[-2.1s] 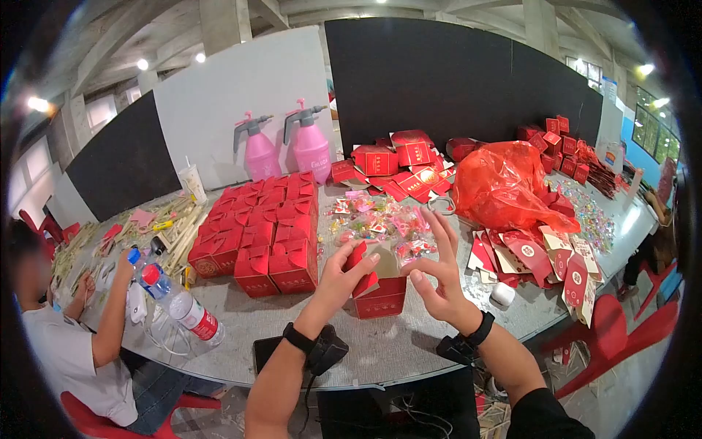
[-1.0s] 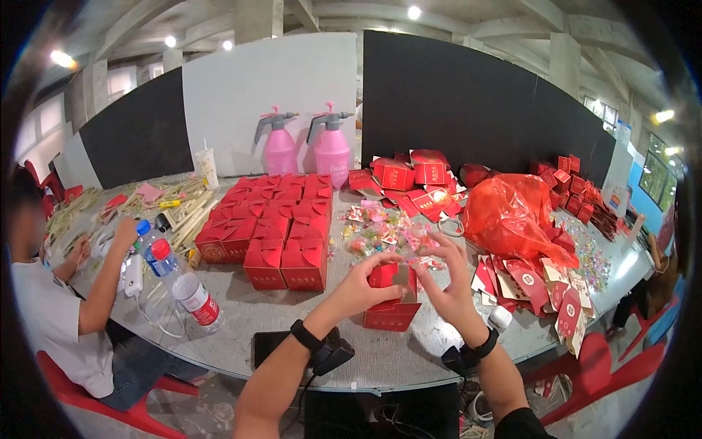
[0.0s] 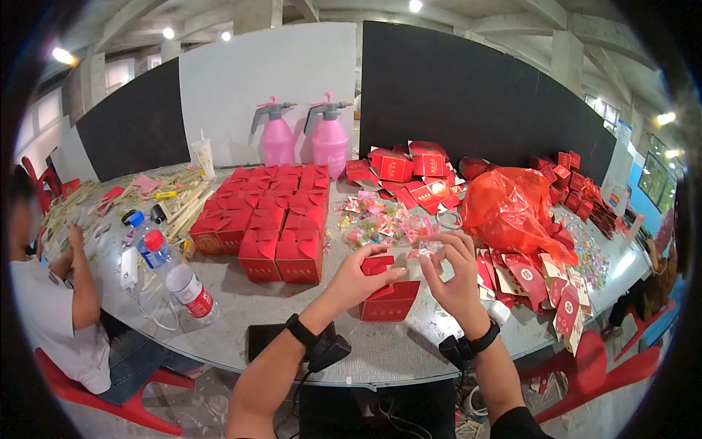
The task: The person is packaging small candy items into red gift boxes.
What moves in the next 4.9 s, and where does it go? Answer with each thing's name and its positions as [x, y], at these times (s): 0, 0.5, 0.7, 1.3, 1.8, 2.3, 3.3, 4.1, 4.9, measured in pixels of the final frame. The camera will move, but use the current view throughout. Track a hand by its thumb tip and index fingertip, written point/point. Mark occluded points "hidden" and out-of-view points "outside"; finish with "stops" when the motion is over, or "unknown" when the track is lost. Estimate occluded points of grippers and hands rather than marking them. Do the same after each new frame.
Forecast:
left hand: [401, 275]/[388, 251] [401, 269]/[390, 253] [397, 267]/[389, 253] [397, 274]/[395, 253] [395, 279]/[399, 254] [399, 317]/[405, 245] [400, 317]/[396, 241] [404, 309]/[398, 261] [407, 308]/[409, 246]
right hand: [425, 264]/[437, 269] [410, 276]/[419, 274] [412, 275]/[420, 275] [412, 278]/[410, 262] [411, 280]/[412, 273] [412, 273]/[417, 270] [406, 277]/[414, 255] [411, 279]/[405, 245] [403, 286]/[413, 239]

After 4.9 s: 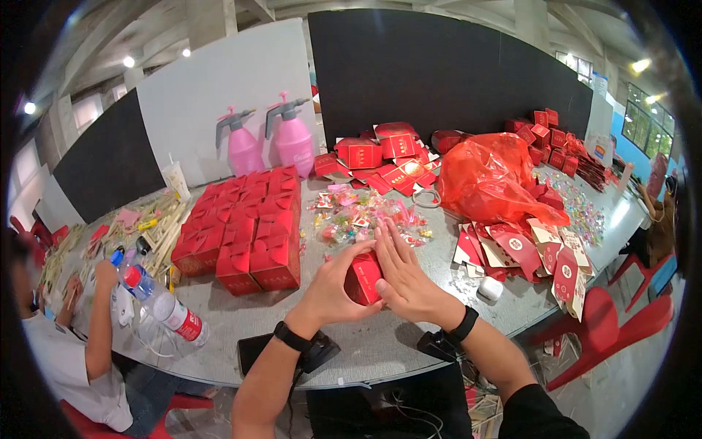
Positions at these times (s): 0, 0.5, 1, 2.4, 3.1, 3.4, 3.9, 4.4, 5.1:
red gift box with rounded flaps: [365, 279] [363, 278] [369, 275] [325, 229] [349, 248] [349, 249] [344, 249] [353, 249] [337, 234]
red and white candy packet: hidden hidden hidden hidden [360, 189] [361, 187] [349, 174] [359, 220] hidden
left hand: [383, 303]/[373, 240] [380, 302]/[360, 230] [372, 295]/[345, 221] [333, 242]/[316, 219] [360, 265]/[329, 232] [361, 266]/[329, 232] [357, 263]/[325, 234] [366, 276]/[328, 227] [356, 255]/[316, 226]
right hand: [374, 281]/[378, 231] [373, 285]/[378, 229] [385, 307]/[374, 237] [358, 219]/[373, 209] [362, 183]/[364, 183] [363, 180]/[365, 176] [358, 162]/[355, 163] [353, 210]/[346, 199] [337, 186]/[351, 193]

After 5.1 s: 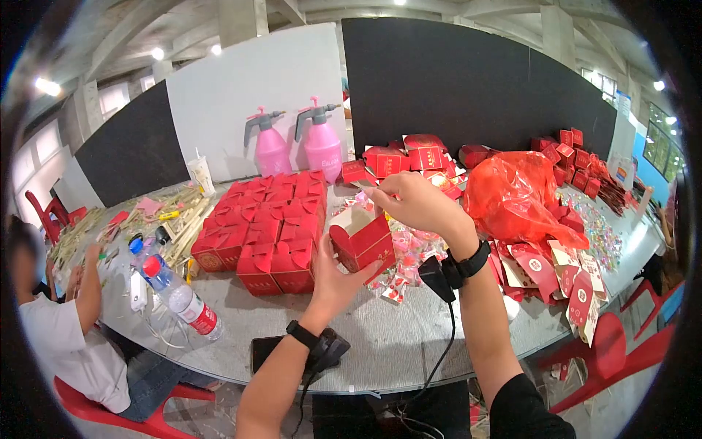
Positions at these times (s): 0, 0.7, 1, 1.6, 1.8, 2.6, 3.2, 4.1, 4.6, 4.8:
red gift box with rounded flaps: [363, 241] [368, 245] [361, 244] [338, 227] [344, 229] [346, 232] [349, 233] [352, 234] [382, 261] [383, 263]
small pink wrapped candy: hidden hidden hidden hidden hidden hidden [436, 231] [435, 231] [437, 213] [392, 215]
left hand: [380, 263]/[343, 231] [375, 271]/[340, 228] [380, 269]/[342, 227] [356, 243]/[316, 219] [362, 250]/[321, 221] [367, 253]/[326, 222] [369, 255]/[329, 223] [372, 258]/[333, 223] [388, 289]/[360, 236] [390, 290]/[363, 239]
right hand: [369, 194]/[381, 202] [368, 196]/[377, 203] [374, 170]/[391, 181] [482, 256]/[474, 250] [479, 289]/[477, 276] [472, 282]/[470, 270] [451, 246]/[446, 237] [435, 240]/[443, 233] [434, 212]/[437, 207] [392, 215]/[393, 208]

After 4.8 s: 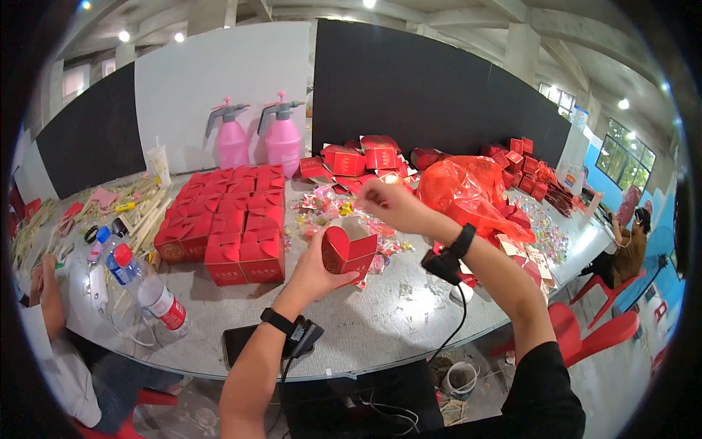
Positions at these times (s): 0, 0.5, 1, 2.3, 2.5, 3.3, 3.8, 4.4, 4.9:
red gift box with rounded flaps: [349, 250] [348, 242] [347, 243] [369, 265] [368, 266] [373, 275] [375, 274] [372, 272] [370, 269]
left hand: [356, 276]/[330, 229] [354, 269]/[328, 220] [355, 264]/[325, 221] [360, 264]/[353, 239] [354, 259]/[347, 240] [372, 273]/[362, 230] [369, 273]/[381, 248] [359, 264]/[356, 235] [348, 261]/[363, 255]
right hand: [360, 206]/[359, 200] [358, 220]/[348, 202] [449, 193]/[436, 222] [384, 260]/[386, 240] [392, 250]/[391, 233] [392, 242]/[389, 219] [379, 251]/[372, 243] [385, 247]/[378, 242] [388, 243]/[374, 245]

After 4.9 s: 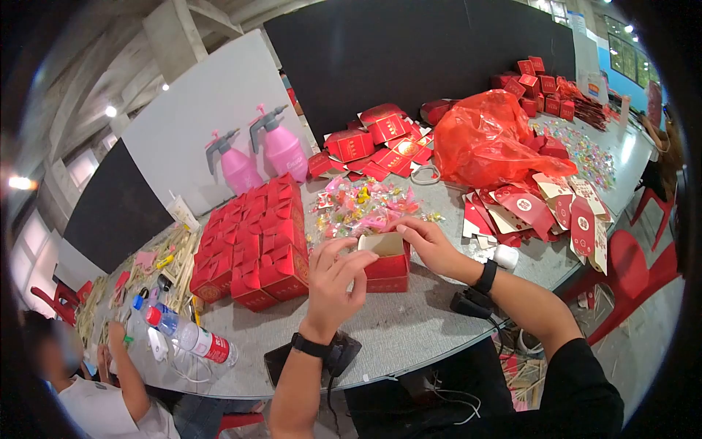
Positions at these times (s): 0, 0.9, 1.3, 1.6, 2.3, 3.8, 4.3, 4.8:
left hand: [353, 265]/[366, 255] [381, 268]/[381, 258] [382, 267]/[381, 249] [379, 266]/[384, 250] [379, 268]/[368, 237] [373, 262]/[372, 239] [373, 258]/[366, 229] [390, 270]/[375, 235]
right hand: [400, 228]/[387, 233] [393, 242]/[384, 236] [411, 240]/[380, 223] [390, 250]/[377, 230] [392, 240]/[383, 239] [401, 254]/[387, 247] [394, 267]/[377, 244] [388, 276]/[377, 223]

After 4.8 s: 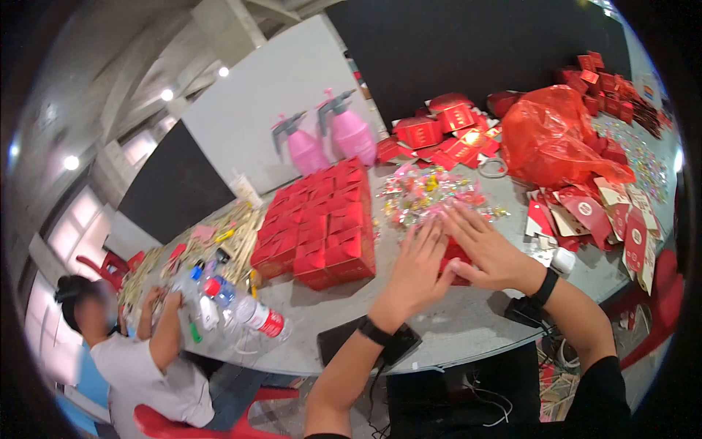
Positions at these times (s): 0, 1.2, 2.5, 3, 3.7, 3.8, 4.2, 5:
red gift box with rounded flaps: [455, 261] [252, 249] [275, 259] hidden hidden hidden hidden hidden
red gift box with gold print: [454, 114] [454, 114] [454, 114] [454, 114] [452, 115] [453, 110] [462, 115] [472, 112]
left hand: [448, 263]/[436, 226] [238, 257]/[255, 195] [273, 282]/[291, 245] [404, 166]/[398, 147] [441, 137]/[443, 104] [442, 130]/[442, 99] [415, 109]/[418, 98] [473, 129]/[445, 104]
right hand: [446, 268]/[440, 215] [487, 202]/[475, 186] [478, 211]/[474, 192] [476, 209]/[482, 226] [471, 222]/[462, 220] [473, 221]/[462, 218] [469, 220]/[463, 219] [466, 222]/[460, 219]

